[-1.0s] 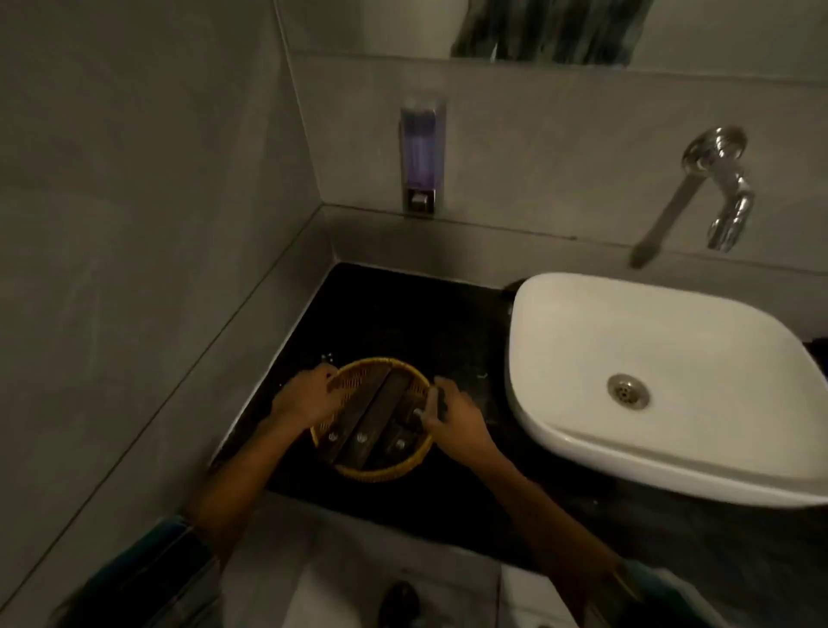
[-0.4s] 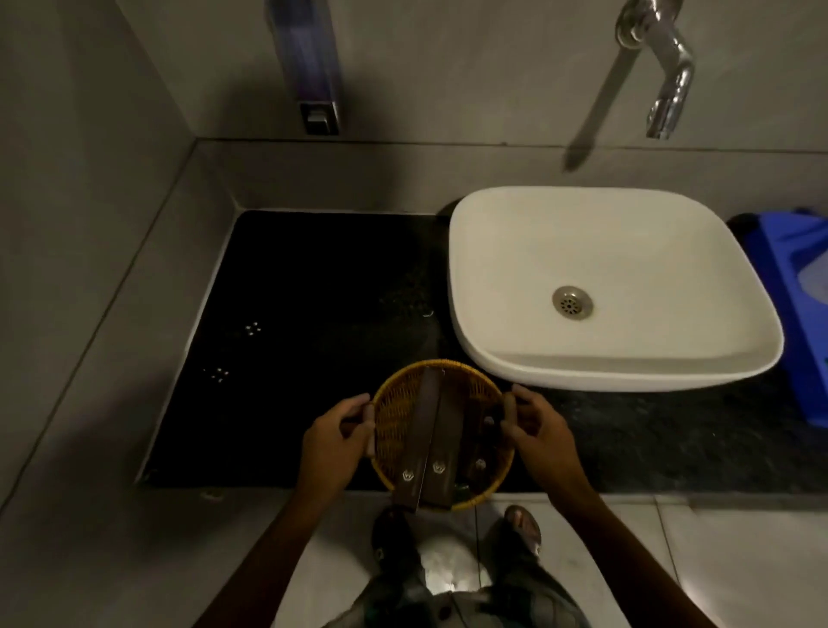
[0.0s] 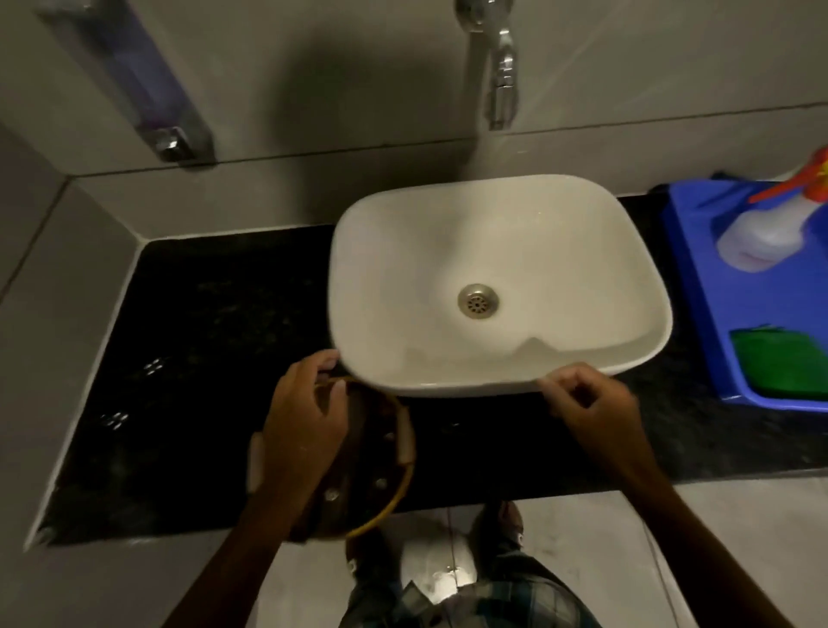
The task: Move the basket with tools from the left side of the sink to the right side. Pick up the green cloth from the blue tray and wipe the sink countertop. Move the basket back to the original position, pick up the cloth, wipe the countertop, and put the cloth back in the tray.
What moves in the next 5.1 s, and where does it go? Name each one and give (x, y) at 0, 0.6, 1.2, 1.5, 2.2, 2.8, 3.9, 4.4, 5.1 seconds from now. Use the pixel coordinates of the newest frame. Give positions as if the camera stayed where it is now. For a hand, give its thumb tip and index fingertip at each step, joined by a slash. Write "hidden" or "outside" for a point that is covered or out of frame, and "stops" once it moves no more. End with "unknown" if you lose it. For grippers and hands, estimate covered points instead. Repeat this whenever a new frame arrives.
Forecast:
round wicker basket with dark tools: (339, 460) (339, 460) (339, 460) (339, 460) (339, 460) (339, 460) (297, 446) (186, 432) (154, 438)
folded green cloth: (780, 361) (781, 356) (795, 294) (412, 335) (105, 460) (229, 300) (228, 305) (228, 305) (252, 304)
left hand: (337, 382)/(336, 352) (755, 357)/(766, 345) (734, 291)/(701, 259) (374, 338)/(350, 306) (85, 554)/(75, 533) (145, 462)/(120, 435) (201, 438)/(195, 403) (90, 441)/(84, 412) (125, 394)/(123, 371)
right hand: (542, 387)/(545, 394) (779, 365)/(826, 361) (805, 302)/(776, 264) (418, 346)/(416, 307) (104, 519)/(97, 487) (212, 325)/(218, 296) (333, 438)/(346, 406) (223, 356)/(247, 337) (241, 295)/(275, 285)

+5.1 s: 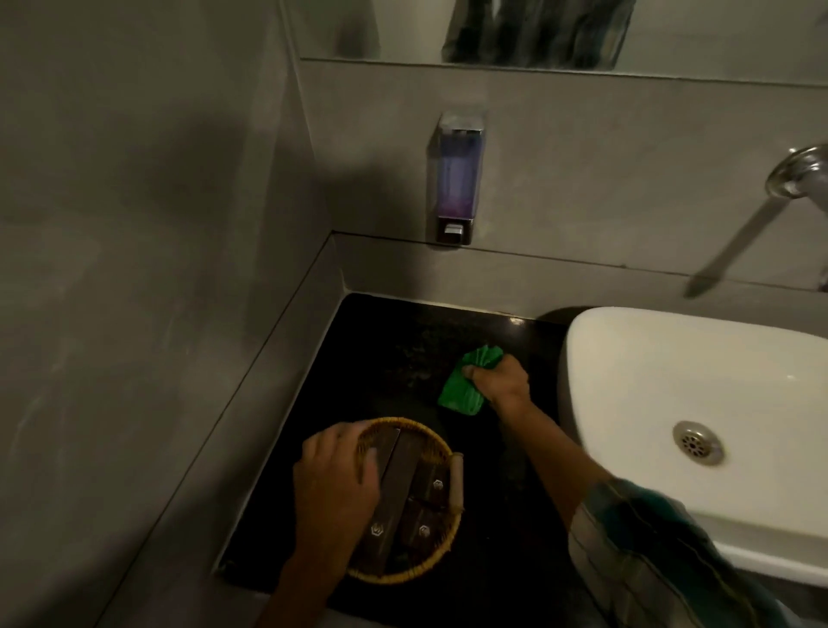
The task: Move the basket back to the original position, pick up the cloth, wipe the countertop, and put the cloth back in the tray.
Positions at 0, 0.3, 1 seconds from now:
folded green cloth: (468, 381) (610, 432) outside
left hand: (383, 449)/(381, 423) (580, 422)/(550, 387) outside
right hand: (467, 371)/(489, 367) (624, 411)/(637, 403) outside

